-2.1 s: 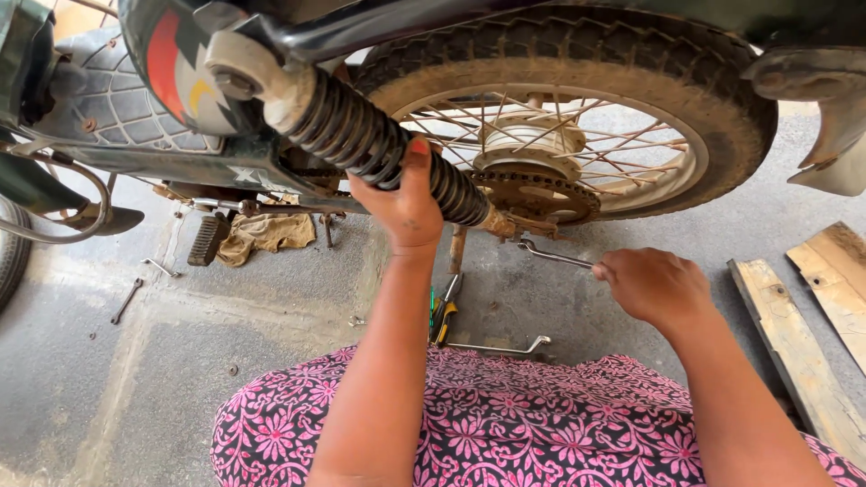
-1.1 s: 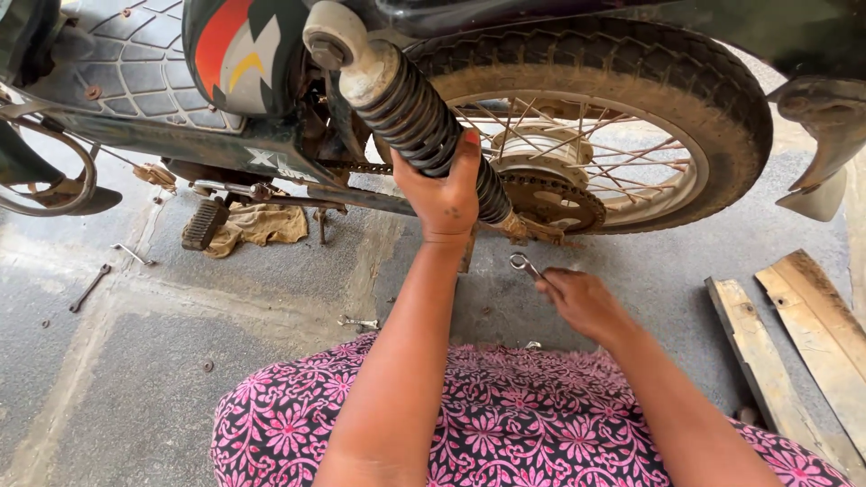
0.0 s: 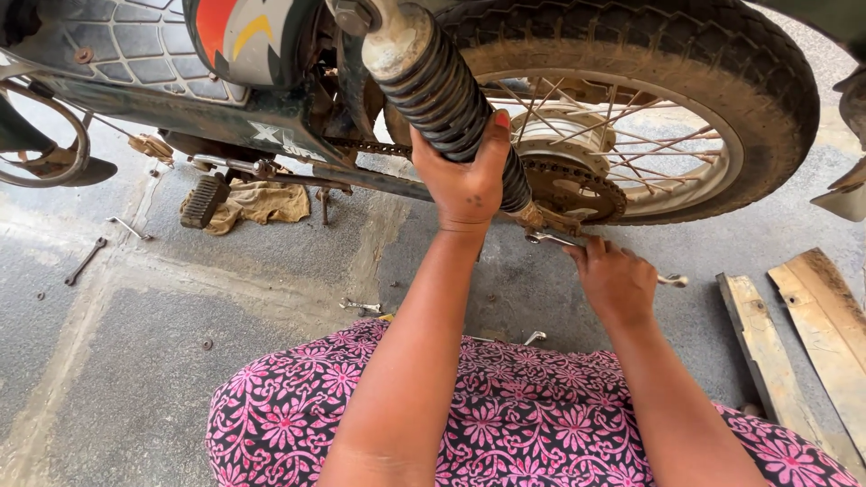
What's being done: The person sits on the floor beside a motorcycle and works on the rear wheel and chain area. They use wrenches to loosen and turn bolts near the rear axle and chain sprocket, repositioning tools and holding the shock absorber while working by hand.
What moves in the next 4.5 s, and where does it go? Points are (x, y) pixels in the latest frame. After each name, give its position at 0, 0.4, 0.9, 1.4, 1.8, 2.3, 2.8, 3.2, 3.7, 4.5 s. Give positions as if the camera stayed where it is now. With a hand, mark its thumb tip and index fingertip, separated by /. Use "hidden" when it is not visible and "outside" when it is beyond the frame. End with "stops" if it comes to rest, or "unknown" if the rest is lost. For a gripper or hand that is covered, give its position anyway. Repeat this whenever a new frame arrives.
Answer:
short silver double ring wrench: (605, 258) (585, 268) (573, 300) stops
long offset ring wrench: (487, 341) (487, 341) (487, 341) (487, 341) (502, 318) (511, 324) (603, 317) (605, 316) (634, 294) (624, 276)
left hand: (501, 120)/(461, 98) (498, 119)/(458, 99) (499, 127)/(464, 110) (509, 131)/(472, 116) (515, 131)/(471, 110) (517, 108)/(470, 89) (474, 168)/(451, 146) (526, 270)/(533, 265) (574, 252)/(577, 259) (561, 244)/(571, 248)
right hand: (569, 249)/(594, 251) (564, 262)/(576, 263) (546, 309)/(547, 315) (504, 364)/(503, 359) (526, 320)/(523, 313) (525, 325)/(548, 320) (672, 330)/(698, 331) (673, 326)/(689, 348) (695, 312)/(691, 300) (678, 294)/(677, 288)

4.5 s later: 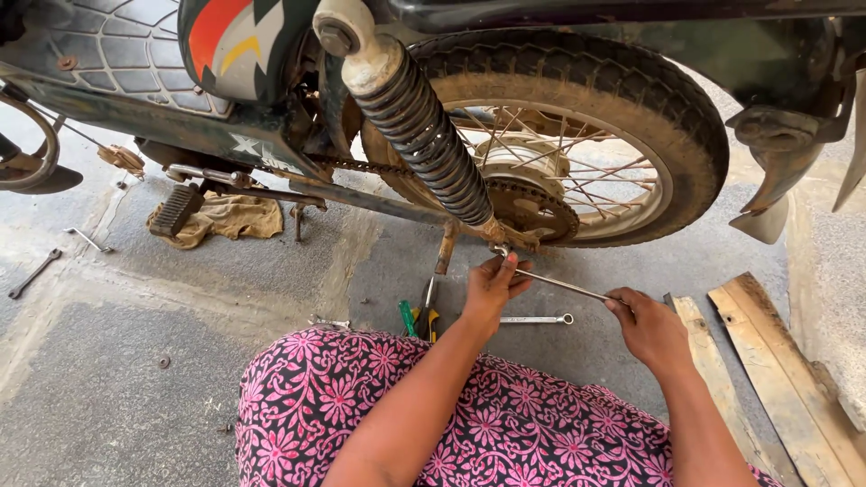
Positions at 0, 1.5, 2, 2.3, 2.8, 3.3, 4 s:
long offset ring wrench: (563, 284) (556, 277) (562, 282) (564, 286) (568, 287) (584, 292) (580, 289)
left hand: (512, 255)/(522, 260) (520, 271)/(527, 273) (443, 81)/(365, 52) (445, 74)/(387, 55) (445, 80)/(384, 52) (442, 78)/(376, 47) (446, 80)/(384, 47)
right hand: (609, 302)/(610, 298) (580, 295)/(607, 301) (607, 280)/(617, 300) (606, 281)/(615, 303) (604, 285)/(613, 297) (596, 305)/(639, 323) (590, 306)/(630, 322)

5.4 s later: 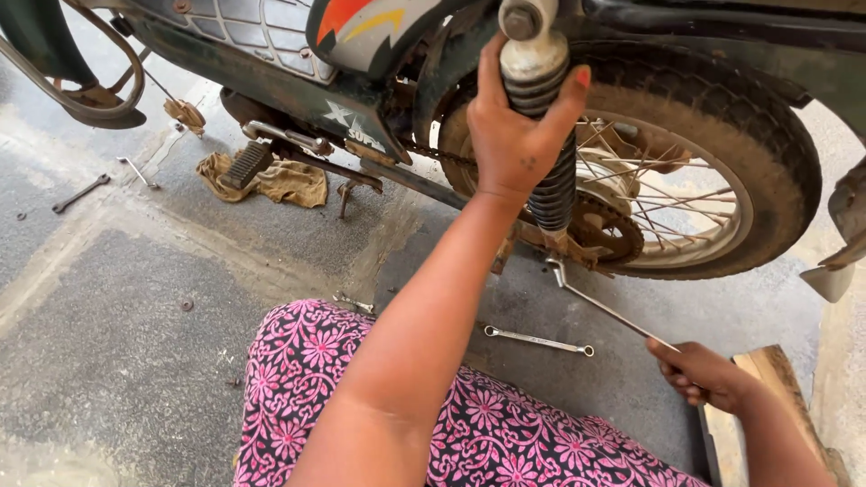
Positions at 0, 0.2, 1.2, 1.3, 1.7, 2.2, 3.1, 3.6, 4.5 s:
long offset ring wrench: (624, 321) (626, 302) (628, 323) (622, 320) (626, 318) (624, 319) (624, 313) (633, 320) (636, 320)
left hand: (582, 78)/(534, 37) (588, 85)/(558, 63) (582, 92)/(550, 55) (583, 90)/(550, 55) (580, 88)/(547, 55) (573, 83)/(543, 54) (577, 93)/(543, 63) (587, 103)/(539, 76) (580, 98)/(531, 68)
right hand: (649, 343)/(679, 371) (650, 320)/(678, 344) (676, 343)/(693, 378) (671, 336)/(692, 370) (680, 327)/(697, 366) (678, 326)/(686, 365) (677, 330)/(689, 368) (678, 358)/(710, 389) (676, 357)/(714, 381)

